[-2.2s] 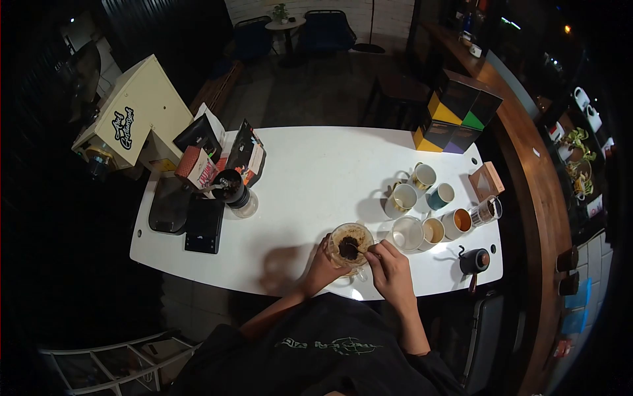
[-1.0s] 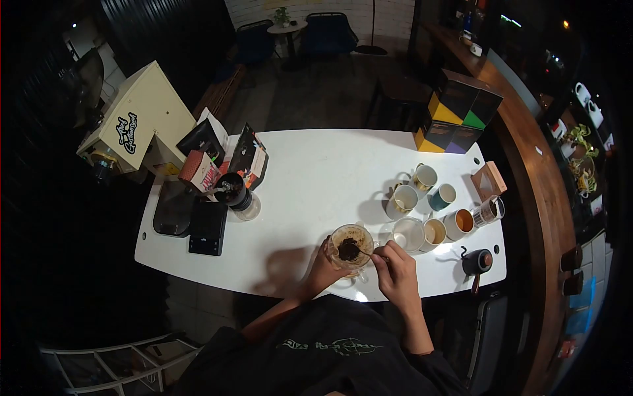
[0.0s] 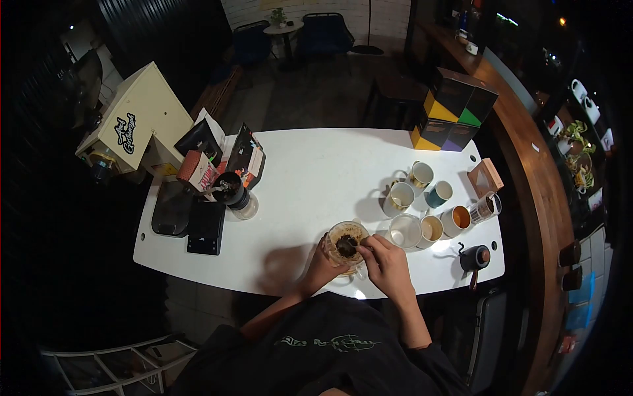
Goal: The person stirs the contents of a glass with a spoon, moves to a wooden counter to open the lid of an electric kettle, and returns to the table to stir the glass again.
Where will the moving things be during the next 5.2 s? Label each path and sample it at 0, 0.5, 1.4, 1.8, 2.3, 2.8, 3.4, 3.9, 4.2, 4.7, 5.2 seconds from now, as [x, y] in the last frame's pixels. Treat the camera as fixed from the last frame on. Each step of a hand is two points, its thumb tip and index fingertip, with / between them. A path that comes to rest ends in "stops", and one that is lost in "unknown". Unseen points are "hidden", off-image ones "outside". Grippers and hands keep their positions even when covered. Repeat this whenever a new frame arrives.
left hand: [352, 262]/[342, 235] [352, 262]/[343, 236] [353, 265]/[342, 236] [352, 264]/[342, 236] [354, 266]/[343, 238] [354, 267]/[343, 237] [354, 266]/[340, 237] [353, 265]/[341, 236] [353, 264]/[340, 235] [349, 267]/[338, 232] [322, 250]/[320, 248]

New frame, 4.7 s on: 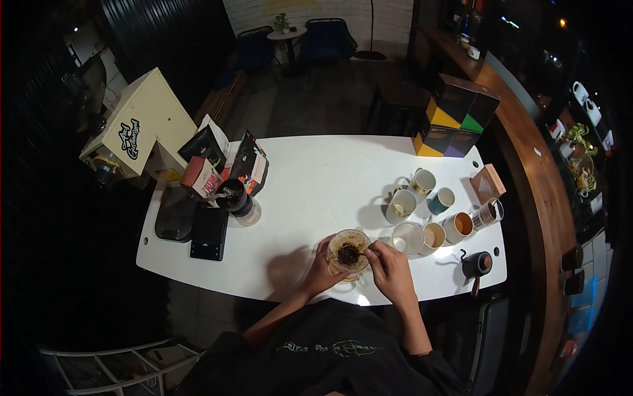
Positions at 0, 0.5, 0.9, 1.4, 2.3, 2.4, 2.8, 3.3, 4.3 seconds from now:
left hand: [351, 274]/[340, 239] [324, 257]/[322, 255] [316, 253]/[316, 254] [351, 281]/[336, 235] unknown
right hand: [368, 252]/[371, 253] [368, 253]/[370, 253] [369, 255]/[372, 255] [367, 257]/[368, 257] [365, 254]/[368, 255] [362, 256]/[365, 258] [364, 253]/[365, 255] [367, 255]/[369, 256] [372, 266]/[371, 254]

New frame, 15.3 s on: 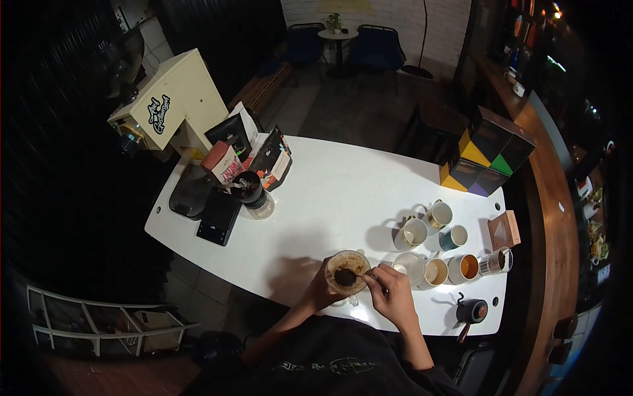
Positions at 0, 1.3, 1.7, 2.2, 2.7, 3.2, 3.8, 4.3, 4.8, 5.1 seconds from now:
right hand: [368, 277]/[370, 278] [365, 281]/[370, 280] [366, 280]/[368, 280] [365, 280]/[371, 282] [367, 281]/[371, 284] [368, 280]/[372, 282] [366, 283]/[371, 285] [364, 289]/[369, 289] [363, 282]/[370, 283] [360, 288]/[367, 288]

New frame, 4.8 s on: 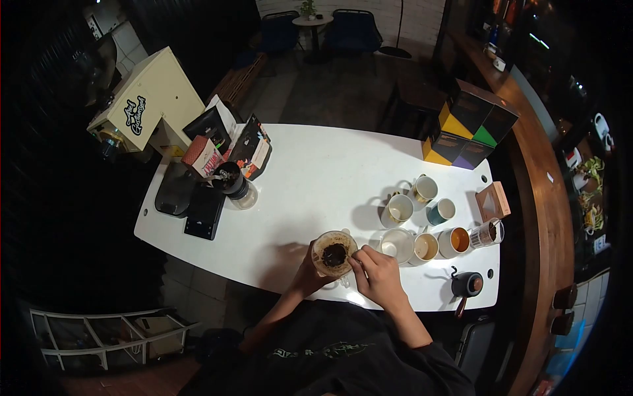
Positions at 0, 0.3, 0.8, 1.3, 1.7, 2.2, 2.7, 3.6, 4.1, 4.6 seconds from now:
right hand: [350, 262]/[357, 262] [348, 268]/[355, 267] [349, 258]/[354, 259] [355, 259]/[361, 261] [354, 262]/[360, 262] [358, 258]/[362, 261] [362, 257]/[366, 256] [356, 257]/[358, 254] [357, 254]/[361, 252] [361, 256]/[365, 253]

